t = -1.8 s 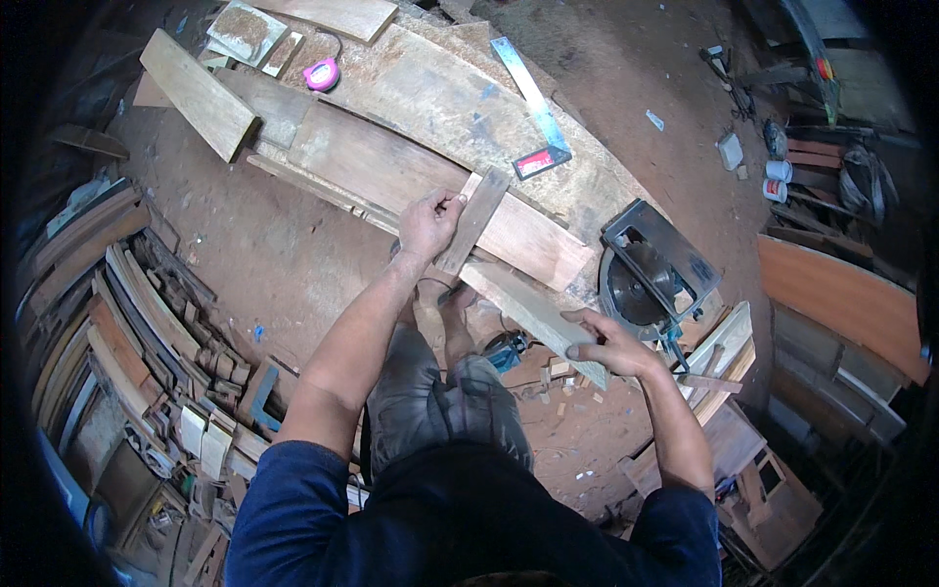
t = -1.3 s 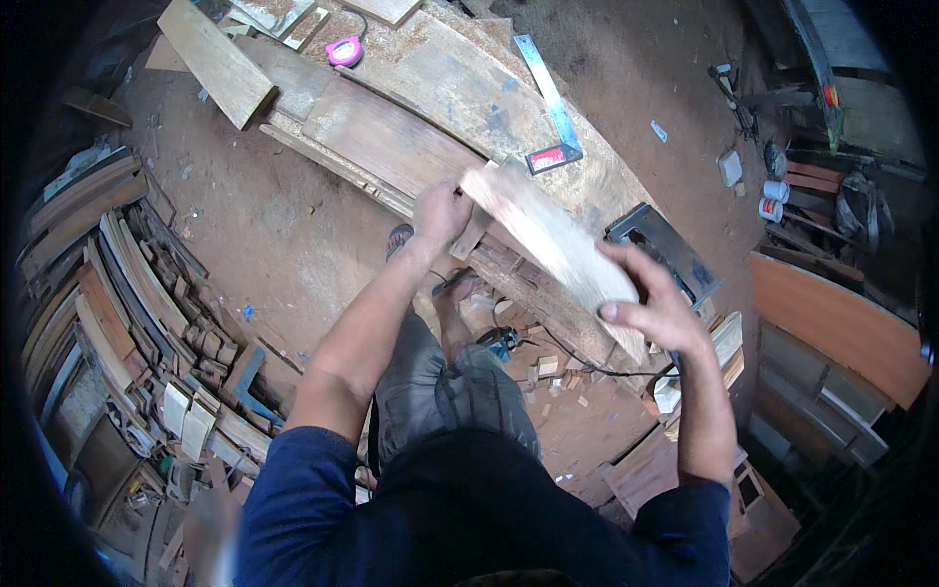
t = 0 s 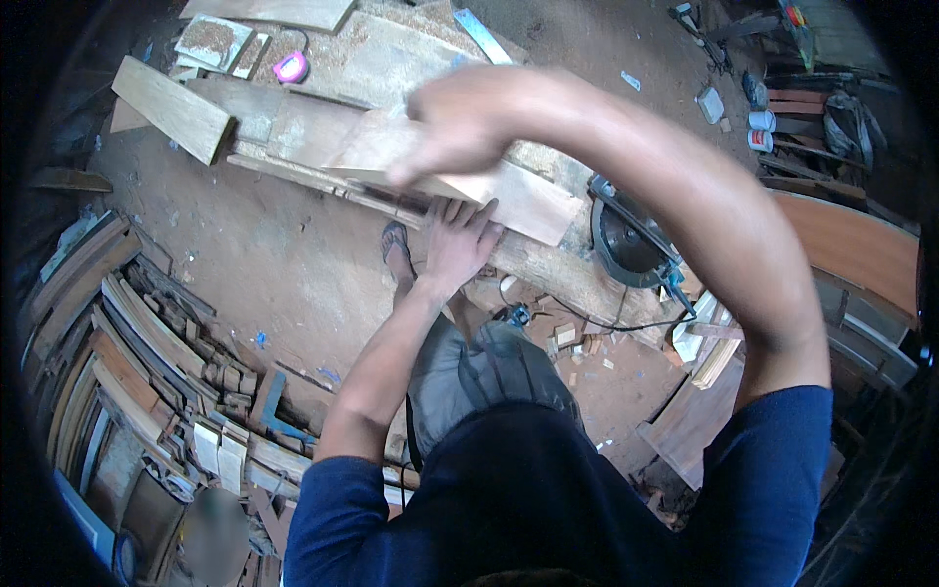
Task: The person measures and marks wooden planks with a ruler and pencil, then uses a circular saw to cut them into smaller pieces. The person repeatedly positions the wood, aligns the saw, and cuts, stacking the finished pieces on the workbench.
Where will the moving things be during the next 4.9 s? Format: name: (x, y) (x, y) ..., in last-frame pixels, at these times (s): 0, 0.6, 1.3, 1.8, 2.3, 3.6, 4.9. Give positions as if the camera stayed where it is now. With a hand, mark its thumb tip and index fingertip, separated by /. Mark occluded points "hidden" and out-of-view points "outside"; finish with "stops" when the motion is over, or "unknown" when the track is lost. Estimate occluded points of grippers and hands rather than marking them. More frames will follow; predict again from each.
short pale wooden plank: (403, 156) (519, 264) (535, 263) (417, 29) (553, 320) (616, 224) (575, 240)
left hand: (490, 231)/(480, 196) (447, 149)/(441, 157) (446, 150)/(441, 159) (450, 151)/(445, 157) (445, 149)/(441, 155) (427, 147)/(424, 153) (442, 149)/(436, 159)
right hand: (411, 196)/(434, 139) (559, 295)/(551, 258) (583, 321)/(586, 259) (440, 77)/(467, 29) (598, 348)/(555, 325) (602, 253)/(610, 259) (579, 245)/(589, 238)

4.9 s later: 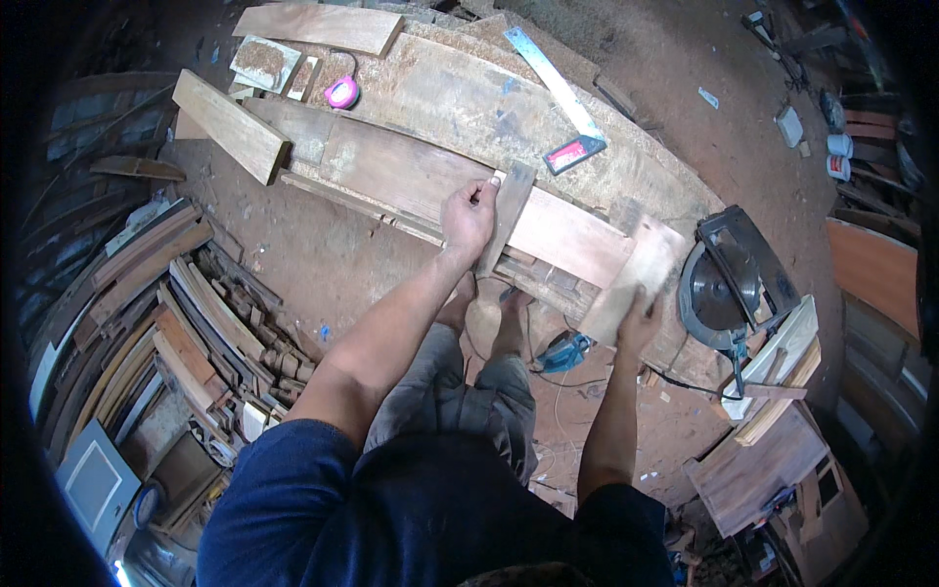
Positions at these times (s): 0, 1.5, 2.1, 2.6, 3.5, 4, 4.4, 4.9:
short pale wooden plank: (634, 282) (600, 126) (512, 111) stops
teal circular saw: (732, 283) (732, 283) (732, 283) (732, 283) (716, 341) (564, 350) (539, 335) (544, 324)
right hand: (637, 288)/(649, 281) (616, 117)/(625, 104) (649, 271)/(660, 275) (664, 346)/(669, 321) (704, 375)/(719, 350) (558, 400)/(573, 385) (533, 384)/(545, 368) (541, 376)/(549, 359)

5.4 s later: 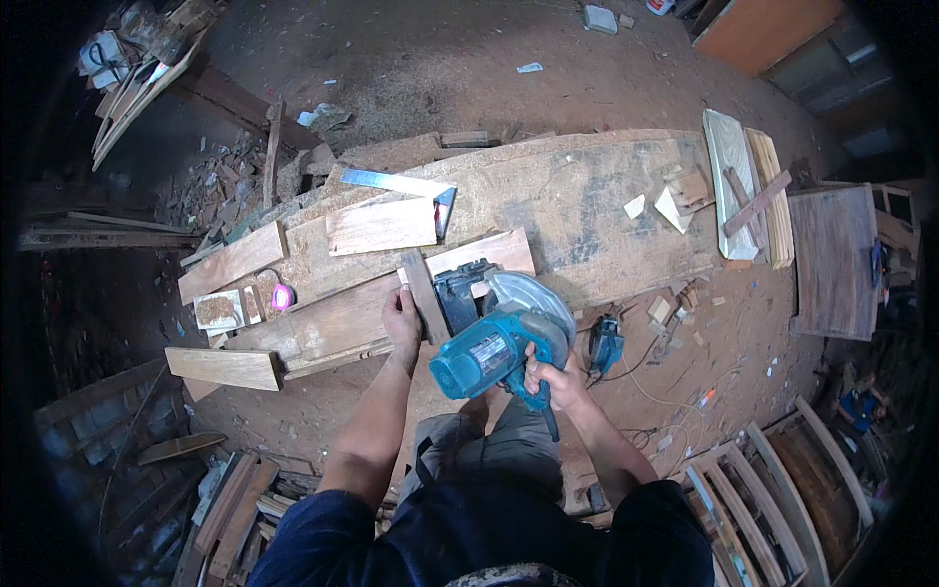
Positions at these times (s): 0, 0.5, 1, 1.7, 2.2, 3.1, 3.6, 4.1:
teal circular saw: (502, 333) (501, 325) (499, 319) (496, 308) (493, 297) (494, 291) (495, 280) (487, 264)
right hand: (532, 368)/(530, 354) (532, 361)/(531, 350) (531, 354)/(530, 342) (532, 340)/(529, 329) (531, 327)/(527, 317) (531, 317)/(525, 304) (533, 303)/(525, 290) (516, 274)/(507, 258)

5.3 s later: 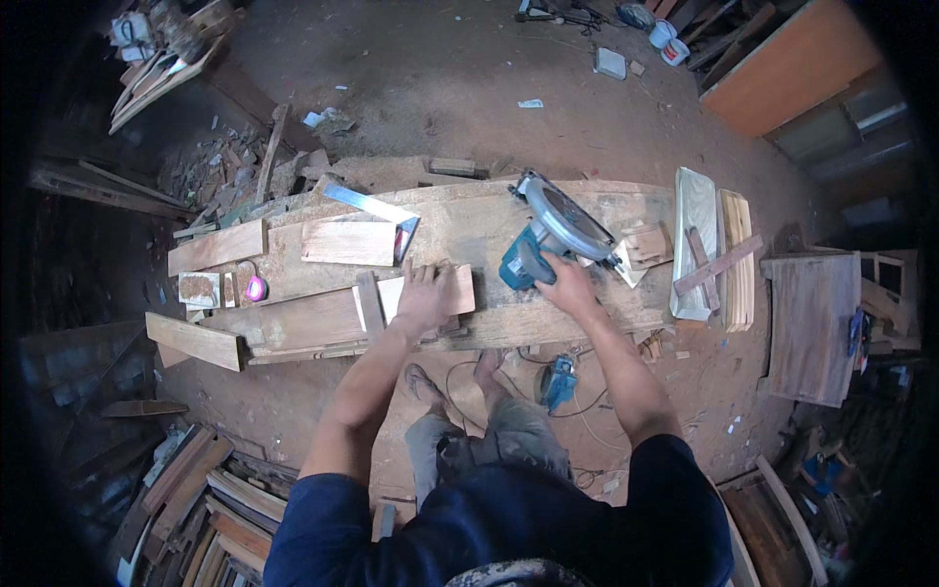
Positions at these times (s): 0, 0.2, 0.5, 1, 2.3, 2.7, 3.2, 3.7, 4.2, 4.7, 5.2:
teal circular saw: (555, 235) (551, 236) (551, 239) (551, 239) (551, 239) (548, 238) (518, 247) (517, 244) (521, 244) (530, 244) (531, 245)
small square wood offcut: (458, 289) (458, 289) (458, 289) (461, 309) (657, 368) hidden hidden hidden hidden hidden hidden
left hand: (445, 320)/(443, 264) (444, 327)/(447, 286) (410, 300)/(380, 288) (415, 310)/(358, 295) (410, 306)/(422, 304) (529, 267)/(516, 270) (501, 268)/(486, 264) (500, 268)/(487, 265) (504, 267)/(490, 266) (491, 313)/(479, 320) (350, 301)/(343, 309)
right hand: (539, 284)/(544, 251) (528, 287)/(534, 260) (467, 316)/(478, 296) (469, 319)/(478, 312) (626, 389)/(619, 391) (609, 259)/(598, 274) (569, 283)/(566, 292) (547, 281)/(587, 258) (554, 279)/(586, 261) (578, 277)/(566, 291) (590, 279)/(574, 295)

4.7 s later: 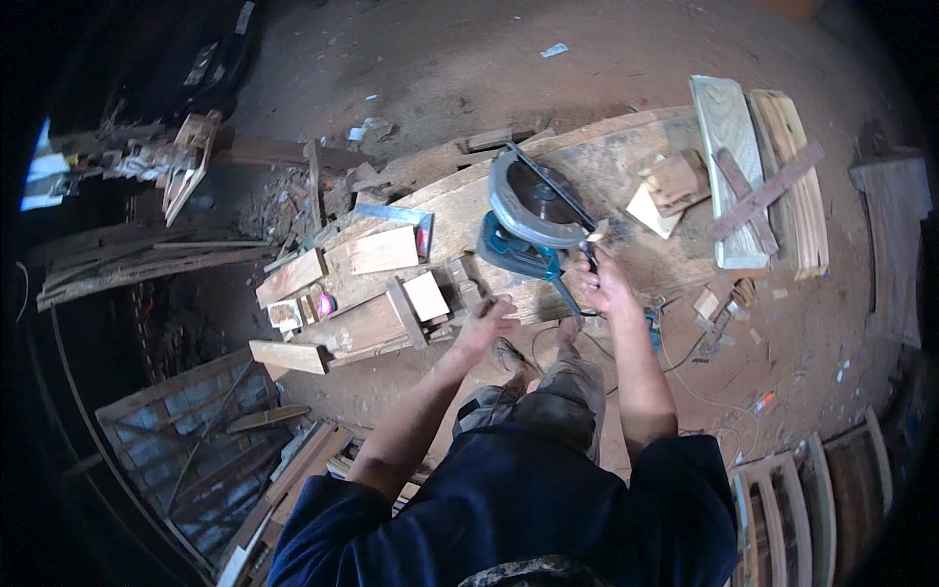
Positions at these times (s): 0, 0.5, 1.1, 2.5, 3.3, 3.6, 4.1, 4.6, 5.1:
teal circular saw: (534, 217) (536, 218) (519, 226) (463, 358) (457, 350) (455, 344) (445, 336) (441, 324) (443, 313)
left hand: (504, 297)/(505, 303) (395, 304)/(397, 310) (406, 295)/(408, 305) (403, 293)/(413, 296) stops
right hand: (593, 241)/(581, 259) (605, 241)/(592, 262) (533, 285)/(543, 262) (484, 389)/(486, 374) (472, 384)/(477, 373) (470, 378)/(476, 365) (465, 368)/(469, 359) (460, 357)/(464, 342) (464, 348)/(466, 330)

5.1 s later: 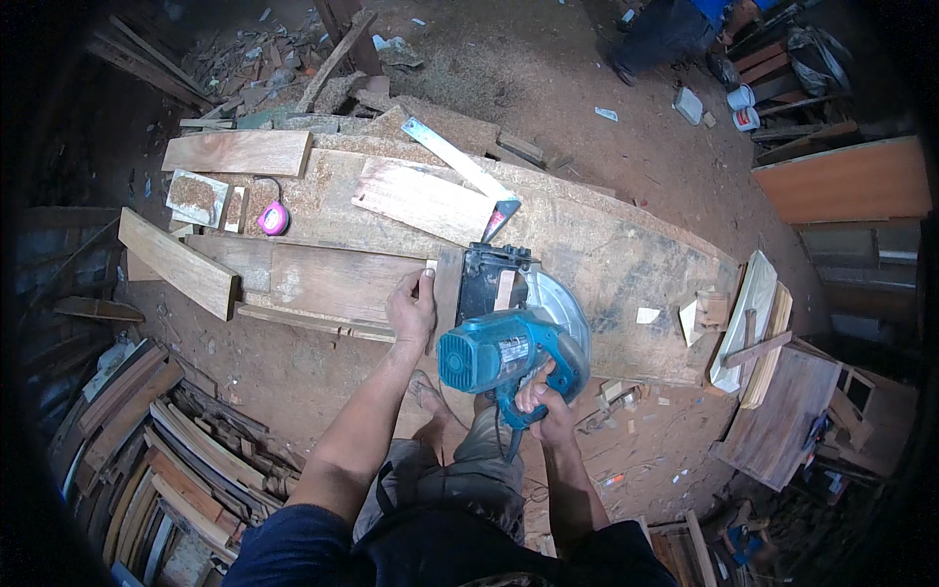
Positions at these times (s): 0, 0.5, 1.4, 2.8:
teal circular saw: (514, 332) (516, 317) (523, 288) (611, 264)
left hand: (427, 273)/(427, 274) (428, 274)/(427, 276) (428, 277)/(428, 277) (435, 278)/(408, 272)
right hand: (539, 388)/(542, 366) (544, 376)/(547, 352) (556, 338)/(555, 315) (518, 322)/(537, 301)

